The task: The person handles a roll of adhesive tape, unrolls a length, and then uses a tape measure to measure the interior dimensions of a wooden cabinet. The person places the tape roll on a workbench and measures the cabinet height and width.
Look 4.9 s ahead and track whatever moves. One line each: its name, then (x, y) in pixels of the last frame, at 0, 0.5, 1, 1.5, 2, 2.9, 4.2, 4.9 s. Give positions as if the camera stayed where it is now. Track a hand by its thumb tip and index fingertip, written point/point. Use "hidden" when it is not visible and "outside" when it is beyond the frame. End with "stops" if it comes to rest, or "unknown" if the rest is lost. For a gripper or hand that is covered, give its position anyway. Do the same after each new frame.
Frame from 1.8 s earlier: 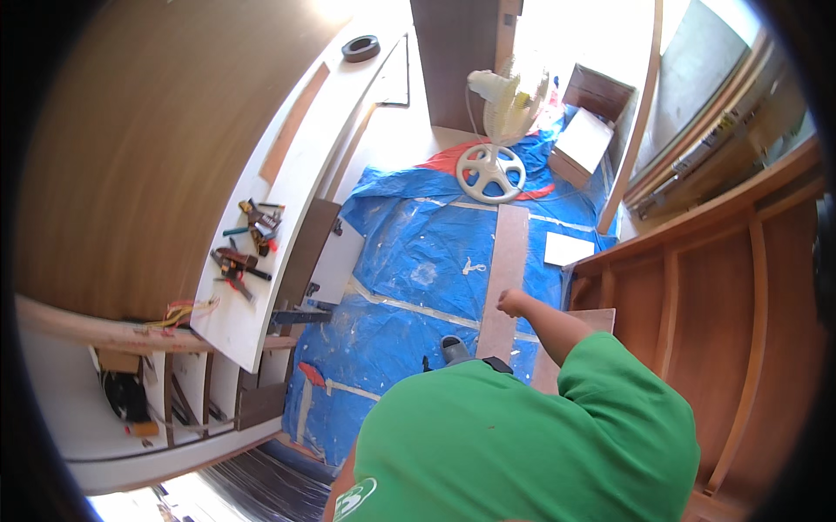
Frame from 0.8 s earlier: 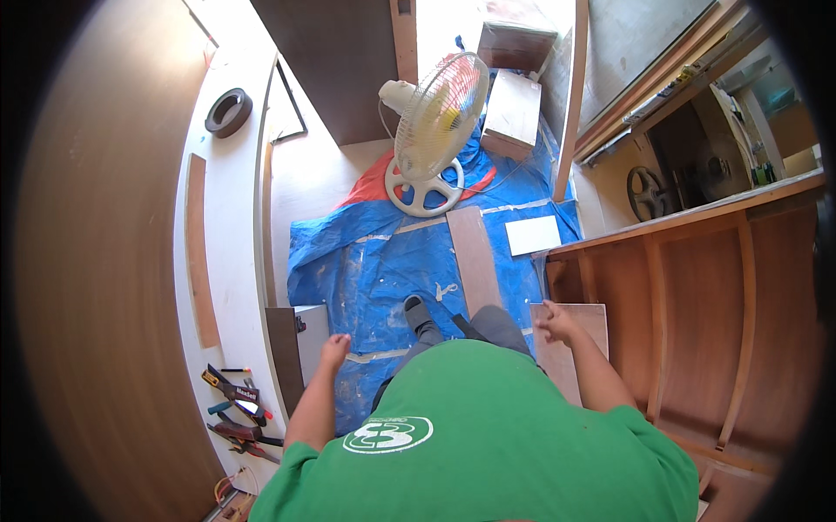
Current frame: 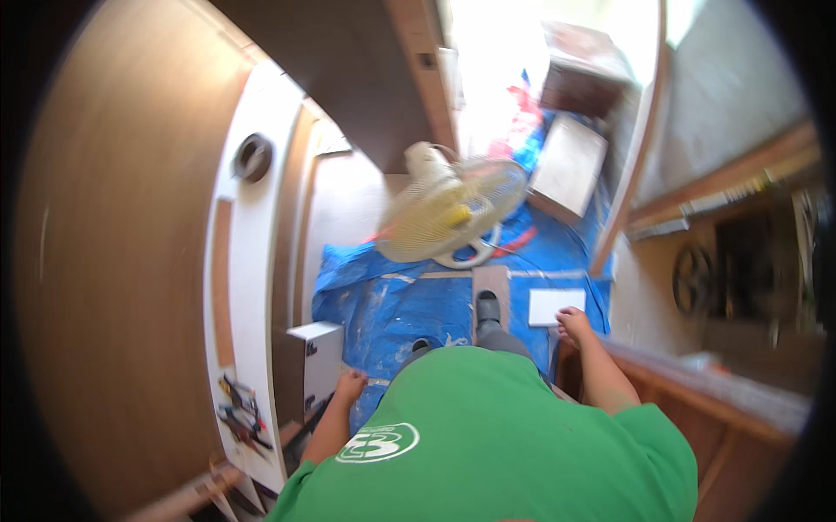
roll of dark brown edge-banding tape: (253, 157) (253, 157) (253, 157) (253, 157) (253, 157) (255, 157) (206, 337) (209, 312)
left hand: (365, 376)/(363, 378) (394, 388)/(390, 388) (394, 387)/(396, 401) (393, 405)/(397, 414) (336, 405)/(343, 414) (373, 398)/(373, 403) (218, 337)/(220, 351) (223, 332)/(231, 340)
right hand: (554, 319)/(555, 317) (557, 301)/(558, 301) (539, 302)/(556, 309) (476, 311)/(482, 307) (351, 294)/(361, 291) (271, 169)/(267, 158) (236, 314)/(235, 316) (233, 289)/(225, 294)

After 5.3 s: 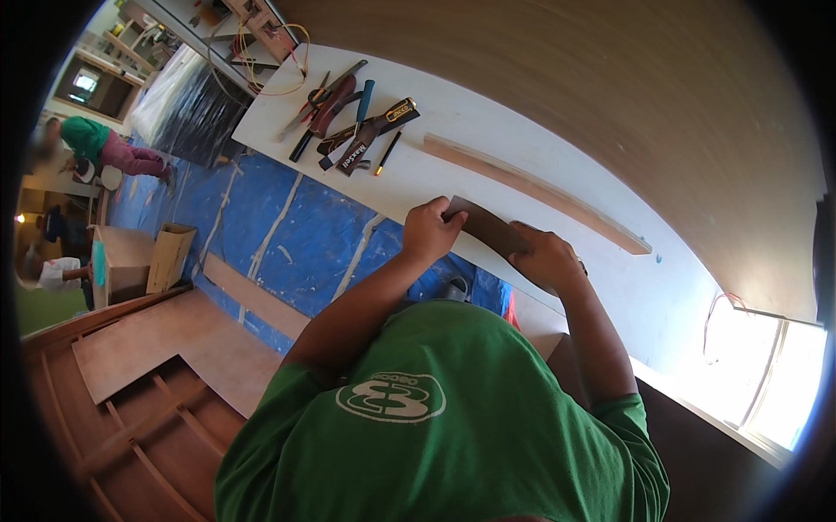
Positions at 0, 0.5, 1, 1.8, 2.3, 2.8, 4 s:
roll of dark brown edge-banding tape: (502, 236) (525, 236) (531, 259) (484, 257) (474, 262) (492, 281) (476, 285)
left hand: (465, 214)/(446, 220) (466, 232)/(476, 188) (496, 185)/(517, 169) (449, 170)/(449, 127) (417, 145)/(473, 142) (439, 299)/(504, 246) (439, 207)/(483, 221)
right hand: (518, 258)/(518, 227) (533, 254)/(533, 217) (549, 266)/(538, 230) (512, 259)/(494, 221) (511, 264)/(497, 231) (505, 274)/(493, 229) (500, 280)/(487, 247)

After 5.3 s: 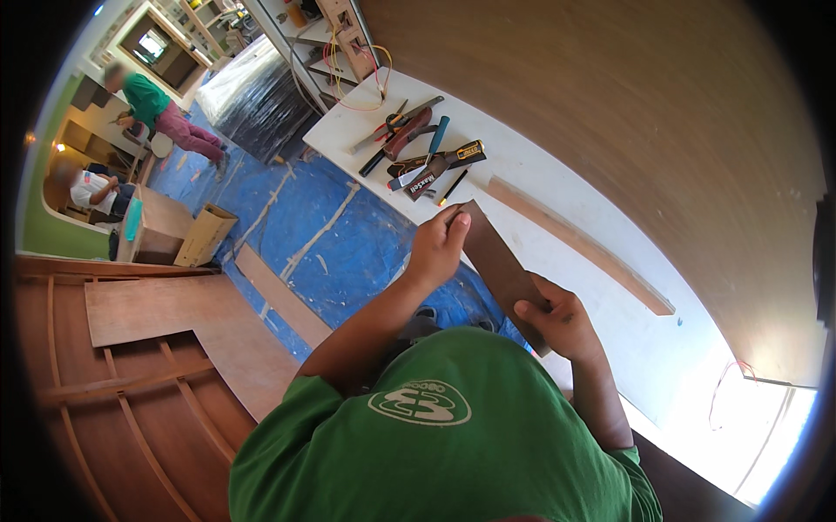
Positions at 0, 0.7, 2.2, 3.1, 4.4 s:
roll of dark brown edge-banding tape: (511, 287) (510, 288) (492, 249) (509, 246) (528, 269)
left hand: (466, 212)/(473, 203) (512, 256)/(508, 220) (493, 294)/(498, 275) (506, 292)/(517, 273) (541, 275)/(543, 231)
right hand: (518, 305)/(519, 275) (519, 293)/(519, 269) (600, 319)/(592, 313) (602, 283)/(598, 284) (560, 321)/(563, 309)

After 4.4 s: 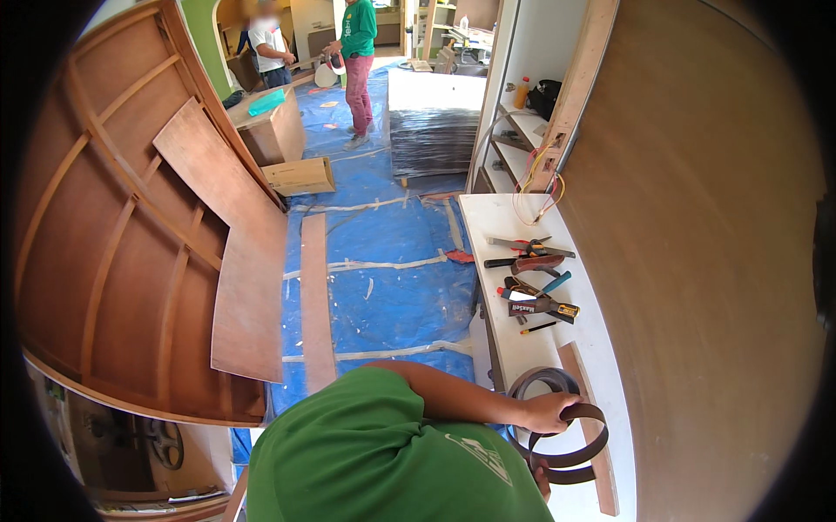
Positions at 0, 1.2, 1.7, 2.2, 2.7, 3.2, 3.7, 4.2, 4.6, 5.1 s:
left hand: (562, 429)/(583, 401) (566, 417)/(599, 398) (514, 342)/(537, 328) (496, 316)/(496, 320) (498, 306)/(503, 295) (503, 327)/(524, 301) (501, 310)/(507, 276) (481, 297)/(498, 269) (486, 295)/(490, 275) (523, 316)/(531, 315)
right hand: (538, 472)/(544, 466) (611, 434)/(615, 419) (619, 447)/(624, 429) (596, 438)/(600, 420) (564, 428)/(593, 407) (552, 433)/(584, 412) (549, 428)/(573, 410) (556, 431)/(581, 413) (555, 427)/(580, 408) (579, 429)/(597, 409)

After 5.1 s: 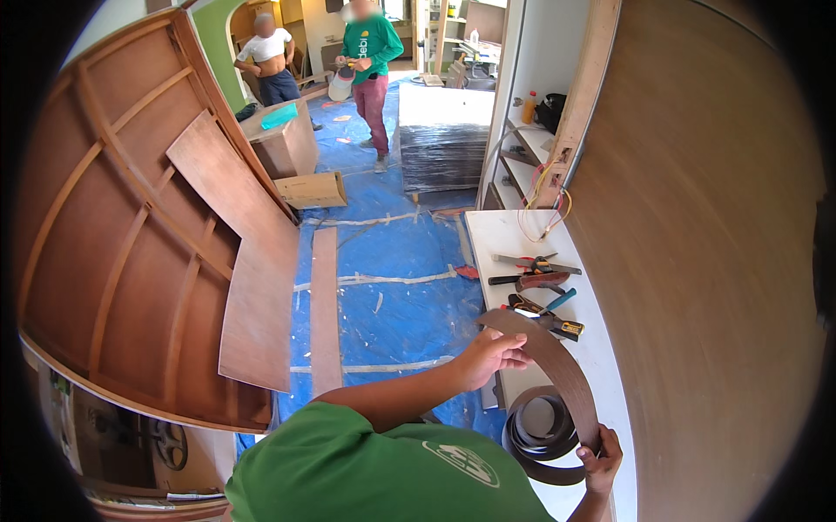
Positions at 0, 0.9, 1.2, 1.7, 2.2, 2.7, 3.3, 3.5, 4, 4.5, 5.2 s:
roll of dark brown edge-banding tape: (543, 424) (550, 430) (548, 427) (547, 427) (546, 431) (547, 433) (548, 427) (547, 431) (548, 436) (547, 438) (598, 410)
left hand: (520, 334)/(530, 333) (583, 401)/(596, 373) (574, 382)/(581, 364) (565, 392)/(583, 369) (569, 398)/(583, 372) (565, 402)/(572, 391) (559, 369)/(563, 382) (559, 370)/(561, 383) (559, 372)/(560, 388) (559, 373)/(563, 388) (555, 374)/(558, 393)
right hand: (575, 449)/(596, 428) (580, 425)/(594, 417) (579, 420)/(595, 417) (576, 420)/(588, 415) (579, 425)/(593, 418) (578, 430)/(595, 420) (600, 418)/(608, 425) (578, 429)/(590, 435) (570, 415)/(582, 422) (573, 410)/(574, 411) (538, 418)/(541, 414)

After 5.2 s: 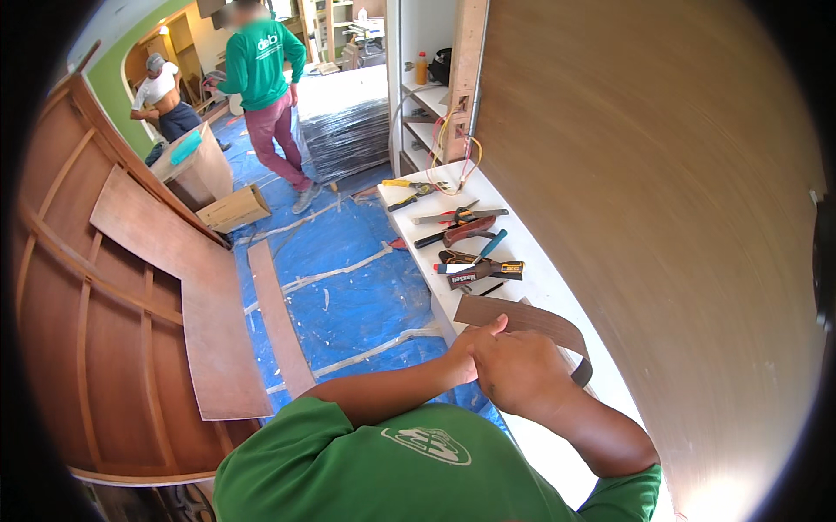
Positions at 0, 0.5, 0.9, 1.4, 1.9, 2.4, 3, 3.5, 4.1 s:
roll of dark brown edge-banding tape: (555, 342) (550, 347) (513, 380) (510, 380) (505, 374) (515, 368) (523, 376) (512, 366) (502, 360)
left hand: (501, 317)/(511, 336) (504, 319)/(518, 338) (503, 321)/(514, 330) (513, 331)/(527, 335) (436, 403)/(451, 406) (407, 342)/(403, 361) (471, 367)/(471, 373) (484, 338)/(495, 351) (490, 323)/(495, 301)
right hand: (489, 367)/(493, 362) (491, 367)/(492, 362) (517, 334)/(521, 330) (550, 379)/(565, 330) (550, 388)/(553, 342) (616, 355)/(629, 344) (665, 428)/(655, 433) (580, 392)/(568, 391) (538, 387)/(535, 366)

